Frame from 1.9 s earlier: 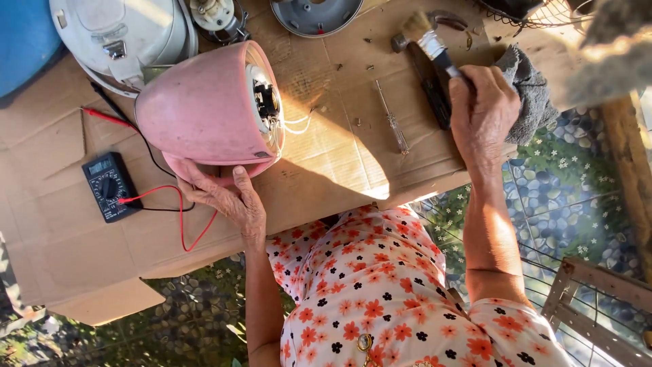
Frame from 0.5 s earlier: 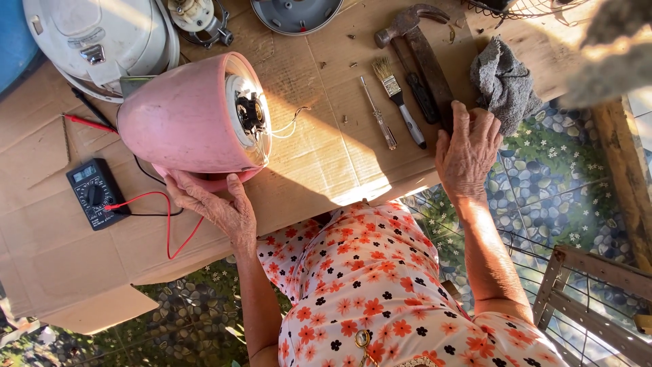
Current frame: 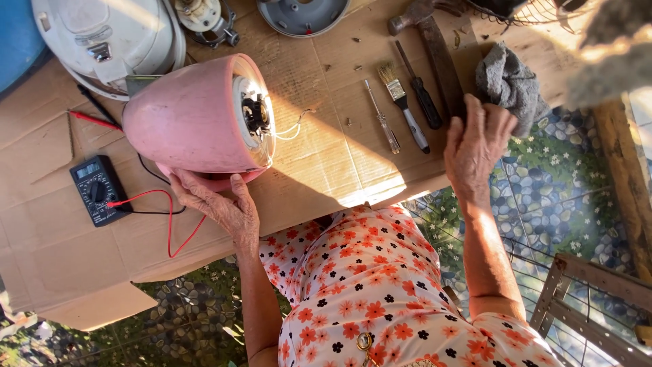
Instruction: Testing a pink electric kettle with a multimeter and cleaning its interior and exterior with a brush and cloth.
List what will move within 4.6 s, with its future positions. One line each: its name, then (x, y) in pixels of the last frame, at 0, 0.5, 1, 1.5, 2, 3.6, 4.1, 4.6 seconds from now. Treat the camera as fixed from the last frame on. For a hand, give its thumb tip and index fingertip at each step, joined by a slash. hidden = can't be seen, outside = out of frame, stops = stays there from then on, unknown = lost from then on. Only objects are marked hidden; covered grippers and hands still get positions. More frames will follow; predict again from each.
pink electric kettle: (199, 120) (201, 120) (197, 124) (186, 129) (184, 130) (193, 91) (209, 86) (215, 94)
gray cloth: (509, 86) (524, 76) (281, 85) (227, 65) (265, 141) (312, 44) (456, 101) (224, 158)
left hand: (239, 174)/(182, 166) (246, 177)/(200, 173) (265, 169)/(247, 172) (256, 169)/(241, 170) (260, 173)/(242, 178) (179, 44)/(161, 18) (219, 78)/(187, 37) (201, 53)/(161, 49)
right hand: (459, 111)/(471, 90) (539, 98)/(566, 72) (306, 117)/(302, 77) (264, 77)/(243, 54) (301, 133)/(270, 120) (374, 5)/(368, 14) (540, 113)/(517, 109) (221, 156)/(224, 152)

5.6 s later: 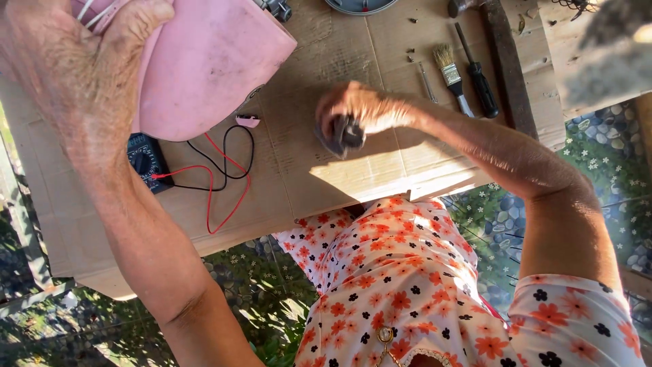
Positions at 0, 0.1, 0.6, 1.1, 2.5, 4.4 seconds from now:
pink electric kettle: (199, 61) (213, 60) (284, 39) (295, 37) (294, 35) (300, 25)
gray cloth: (341, 133) (334, 54) (333, 134) (387, 140) (398, 121) (322, 179)
left hand: outside (183, 1)/(122, 2) outside outside outside outside
right hand: (340, 136)/(326, 131) (332, 69)/(313, 53) (323, 133)/(320, 128) (377, 158)/(375, 129) (381, 130)/(384, 107) (325, 181)/(315, 162)

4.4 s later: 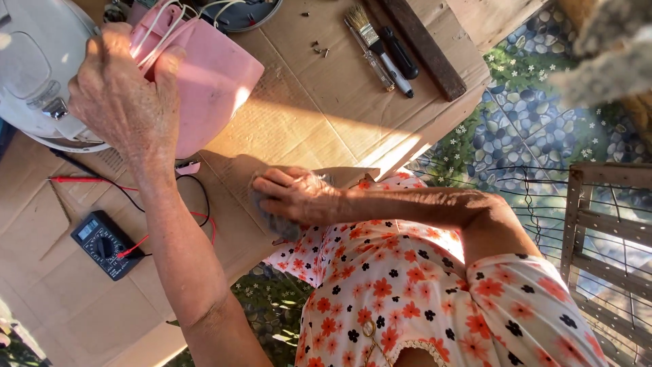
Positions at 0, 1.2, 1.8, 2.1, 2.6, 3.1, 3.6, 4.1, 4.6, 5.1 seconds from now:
pink electric kettle: (199, 76) (192, 85) (205, 112) (207, 93) (175, 96) (178, 107) (185, 118) (178, 141) (177, 144) (178, 151)
gray cloth: (273, 209) (458, 63) (253, 91) (223, 149) (495, 19) (433, 45) (445, 51) stops
left hand: (175, 55)/(136, 44) (174, 62)/(137, 52) (153, 64)/(132, 75) (121, 58)/(121, 65) (95, 67)/(98, 89) (131, 74)/(125, 117) (140, 109)/(142, 136) (148, 156)/(151, 176) (141, 164)/(153, 182) (122, 176)/(132, 192)
right hand: (281, 208)/(267, 192) (438, 52)/(446, 35) (232, 77)/(227, 44) (218, 147)/(205, 146) (490, 8)/outside (443, 50)/(421, 25) (297, 124)/(283, 92) (287, 142)/(282, 137) (325, 54)/(320, 54) (321, 66)/(315, 63)

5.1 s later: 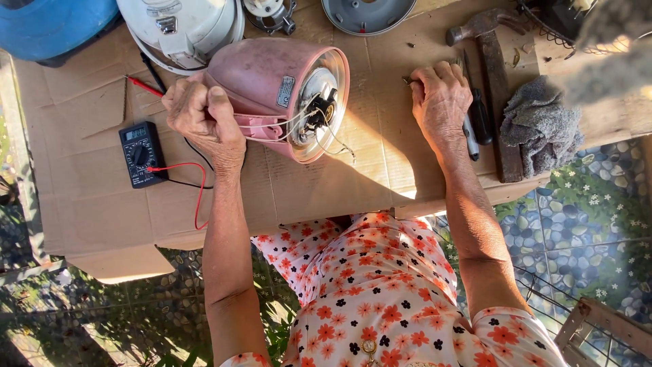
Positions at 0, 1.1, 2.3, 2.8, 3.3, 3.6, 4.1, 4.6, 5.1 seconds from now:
pink electric kettle: (273, 97) (278, 92) (264, 97) (264, 89) (268, 96) (266, 94) (268, 92) (268, 90) (272, 78)
small paintbrush: (469, 135) (457, 97) (466, 81) (382, 43) (348, 80) (353, 90) (366, 76) (364, 75) (390, 115)
left hand: (218, 94)/(217, 112) (226, 86)/(227, 119) (210, 105)/(216, 112) (192, 99)/(200, 120) (209, 98)/(214, 104) (211, 96)/(215, 110) (217, 92)/(218, 114) (210, 93)/(215, 98) (193, 88)/(202, 114)
right hand: (417, 85)/(415, 79) (460, 119)/(466, 115) (469, 120)/(475, 123) (405, 69)/(401, 55) (391, 90)/(385, 86) (392, 99)/(387, 90) (402, 66)/(394, 65) (399, 59)/(391, 61) (422, 114)/(415, 111)

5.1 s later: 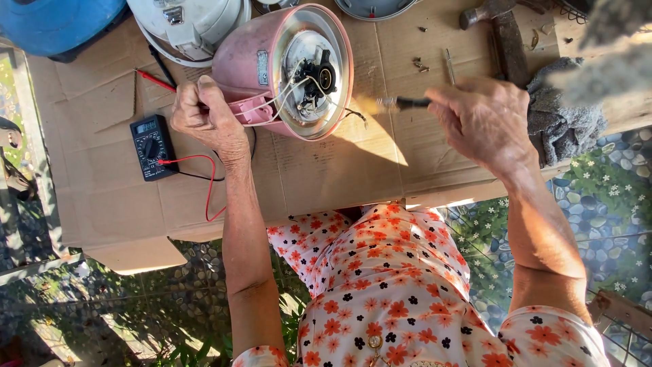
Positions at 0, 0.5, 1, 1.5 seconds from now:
small paintbrush: (402, 103) (378, 105) (389, 90) (399, 65)
left hand: (202, 82)/(212, 108) (204, 72)/(215, 101) (203, 71)/(216, 98) (199, 65)/(207, 94)
right hand: (436, 101)/(428, 98) (407, 115)/(397, 106) (418, 105)/(411, 103) (426, 77)/(423, 79)

